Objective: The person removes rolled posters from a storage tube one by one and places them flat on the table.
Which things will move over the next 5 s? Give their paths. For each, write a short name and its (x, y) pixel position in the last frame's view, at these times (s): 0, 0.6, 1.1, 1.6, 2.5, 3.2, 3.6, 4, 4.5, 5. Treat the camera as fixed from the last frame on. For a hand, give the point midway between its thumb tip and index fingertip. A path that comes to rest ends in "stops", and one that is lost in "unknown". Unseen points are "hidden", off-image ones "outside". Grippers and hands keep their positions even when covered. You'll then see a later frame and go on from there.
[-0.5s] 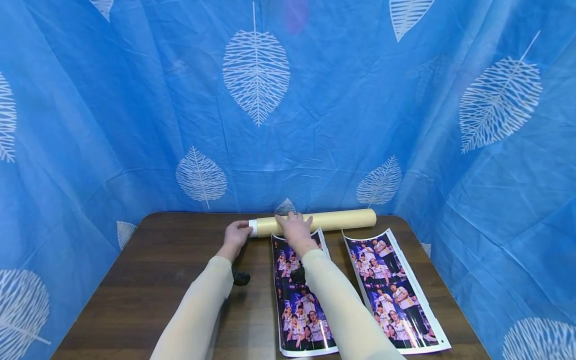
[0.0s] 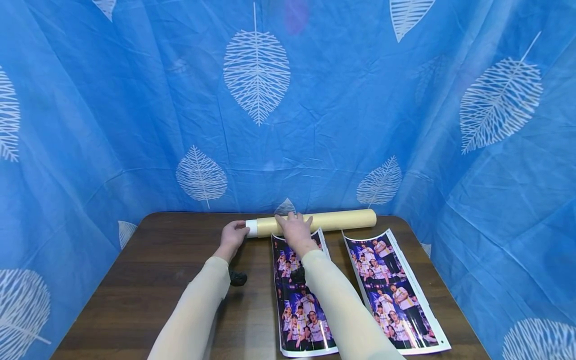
left hand: (248, 226) (247, 226) (247, 225) (246, 225) (241, 225) stops

